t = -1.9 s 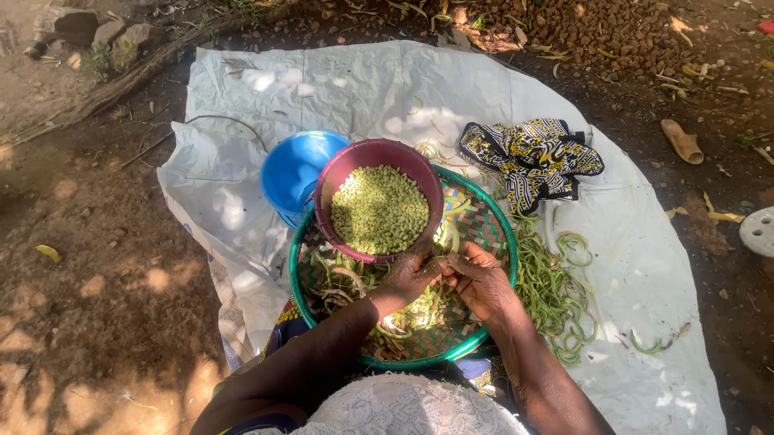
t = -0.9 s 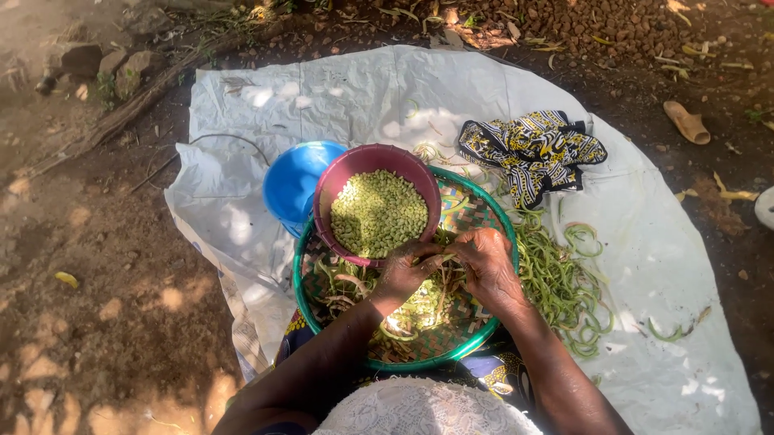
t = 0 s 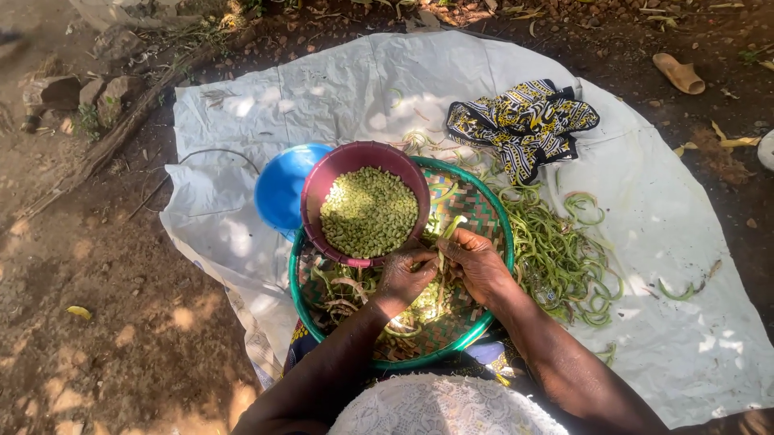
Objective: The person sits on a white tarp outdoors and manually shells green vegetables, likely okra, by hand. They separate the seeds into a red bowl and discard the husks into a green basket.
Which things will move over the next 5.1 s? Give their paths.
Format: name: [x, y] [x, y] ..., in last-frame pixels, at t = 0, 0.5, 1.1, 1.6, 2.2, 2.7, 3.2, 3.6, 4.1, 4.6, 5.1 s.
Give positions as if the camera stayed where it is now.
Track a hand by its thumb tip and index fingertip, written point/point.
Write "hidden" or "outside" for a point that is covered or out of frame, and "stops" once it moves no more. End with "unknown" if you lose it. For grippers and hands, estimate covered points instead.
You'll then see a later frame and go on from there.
green bean pod: [446, 238] [442, 246] [435, 233] [444, 228] [436, 237] [443, 242] [440, 249] [451, 234] [452, 237] [552, 168] hidden
left hand: [439, 260]/[440, 258] [436, 263]/[437, 267] [427, 254]/[432, 261] [439, 247]/[446, 258] [429, 259]/[434, 272] [434, 255]/[441, 258] [437, 261]/[437, 261] [427, 249]/[434, 248] [432, 250]/[439, 251] [386, 228]/[403, 239] [388, 226]/[402, 236]
right hand: [439, 241]/[454, 255] [437, 242]/[456, 255] [432, 253]/[425, 246] [449, 238]/[440, 242] [439, 245]/[438, 255] [447, 238]/[455, 246] [442, 243]/[451, 257] [437, 250]/[434, 254] [444, 245]/[441, 239] [528, 199]/[576, 177] [443, 259]/[433, 249]

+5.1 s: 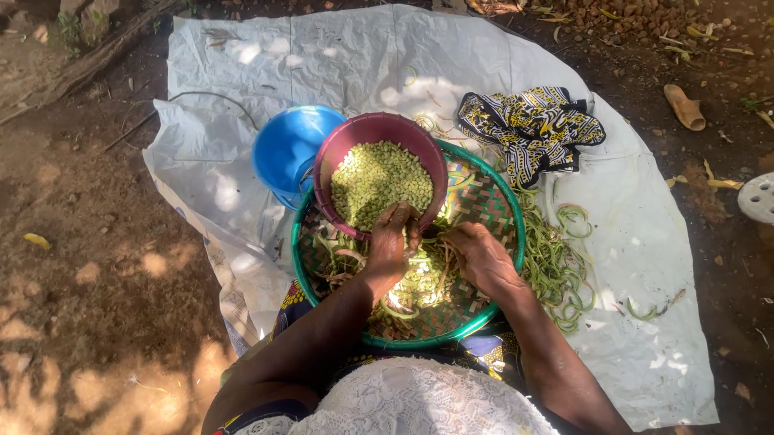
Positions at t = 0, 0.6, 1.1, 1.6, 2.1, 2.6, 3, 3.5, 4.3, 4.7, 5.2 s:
curved green bean pod: hidden hidden [495, 198] [456, 228] [458, 225] [456, 225] [458, 216] [460, 213] [463, 213] [458, 226] [459, 225]
left hand: [405, 200]/[417, 213] [412, 199]/[428, 215] [431, 215]/[439, 220] [449, 231]/[454, 224] [450, 237]/[453, 232] [449, 237]/[448, 237] [438, 230]/[445, 230] [443, 224]/[440, 238] [438, 239]/[443, 235] [441, 221]/[440, 220] [434, 215]/[433, 218]
right hand: [452, 243]/[444, 231] [480, 240]/[467, 231] [485, 214]/[486, 216] [460, 222]/[466, 228] [462, 216]/[467, 227] [460, 222]/[465, 230] [465, 226]/[461, 227] [461, 228]/[453, 222] [464, 224]/[455, 214] [464, 223]/[467, 225] [470, 218]/[469, 224]

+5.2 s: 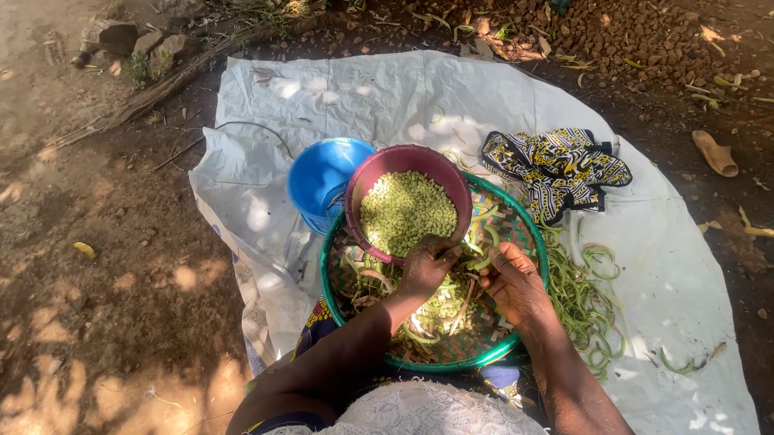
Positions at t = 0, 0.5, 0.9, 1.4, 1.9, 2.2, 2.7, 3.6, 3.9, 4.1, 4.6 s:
left hand: [459, 245]/[458, 249] [476, 266]/[477, 266] [479, 269]/[477, 272] [465, 250]/[467, 260] [469, 264]/[473, 266] [460, 258]/[468, 263] [479, 262]/[481, 268] [462, 261]/[461, 268] [480, 259]/[477, 266] [469, 260]/[468, 269] [459, 256]/[463, 255]
right hand: [494, 249]/[494, 255] [484, 255]/[483, 264] [484, 253]/[496, 270] [485, 252]/[473, 250] [489, 248]/[485, 249] [482, 248]/[483, 255] [476, 254]/[482, 263] [478, 259]/[474, 259] [480, 258]/[477, 259] [484, 259]/[482, 261] [489, 252]/[487, 257]

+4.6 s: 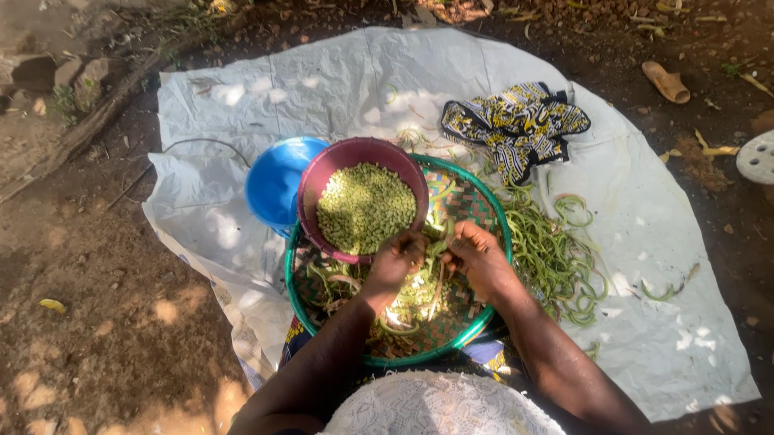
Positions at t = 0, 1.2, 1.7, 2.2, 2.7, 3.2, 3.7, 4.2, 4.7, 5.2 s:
brownish dry bean pod: hidden hidden [424, 259] [441, 225] [443, 231] [439, 232] [434, 238] [433, 241] [434, 240] [464, 241]
left hand: [422, 243]/[426, 242] [395, 218]/[407, 226] [413, 228]/[421, 225] [431, 245]/[436, 246] [435, 250]/[441, 245] [431, 252]/[432, 253] [444, 243]/[438, 238] [427, 246]/[428, 244] [421, 253]/[430, 251] [415, 252]/[431, 249]
right hand: [452, 235]/[450, 240] [446, 265]/[440, 256] [434, 252]/[429, 246] [445, 234]/[452, 221] [441, 236]/[442, 240] [440, 237]/[441, 240] [447, 237]/[444, 232] [446, 239]/[441, 232] [438, 241]/[426, 237] [467, 215]/[455, 219]

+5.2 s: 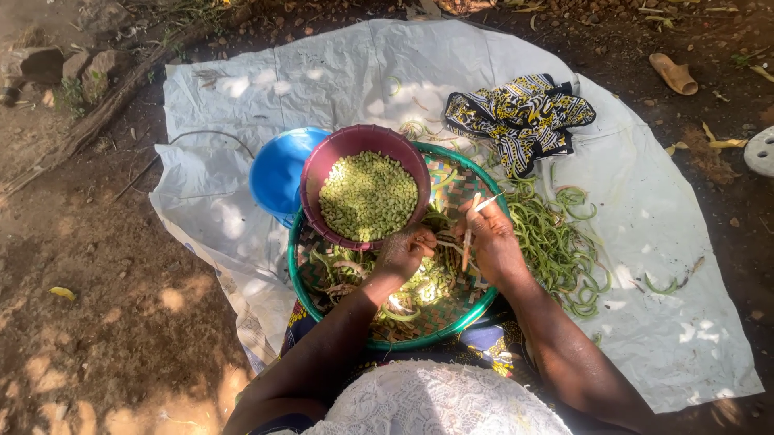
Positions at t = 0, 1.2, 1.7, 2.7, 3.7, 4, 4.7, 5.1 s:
left hand: [421, 245]/[436, 242] [433, 263]/[430, 263] [428, 228]/[433, 229] [436, 242]/[438, 243] [439, 246]/[440, 252] [437, 241]/[437, 250] [421, 229]/[425, 239] [434, 228]/[436, 240]
right hand: [473, 207]/[461, 211] [484, 209]/[480, 187] [442, 237]/[435, 231] [440, 224]/[439, 227] [443, 224]/[436, 238] [442, 225]/[439, 240] [440, 229]/[439, 234] [447, 223]/[444, 225]

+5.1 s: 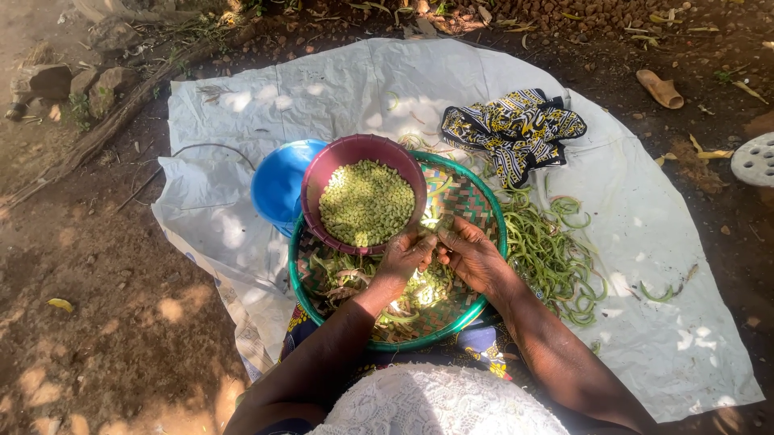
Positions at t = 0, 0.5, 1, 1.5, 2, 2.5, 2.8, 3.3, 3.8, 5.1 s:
left hand: [430, 234]/[432, 245] [438, 247]/[443, 249] [431, 244]/[430, 256] [409, 224]/[415, 236] [428, 241]/[426, 240] [433, 241]/[437, 250] [430, 247]/[431, 252] [431, 244]/[429, 250] [416, 236]/[415, 236] [424, 237]/[434, 236]
right hand: [442, 229]/[440, 231] [440, 229]/[449, 243] [434, 235]/[429, 243] [441, 232]/[440, 227] [443, 226]/[445, 229] [444, 226]/[447, 231] [443, 229]/[445, 230] [435, 234]/[430, 238] [438, 237]/[429, 228] [441, 255]/[424, 223]

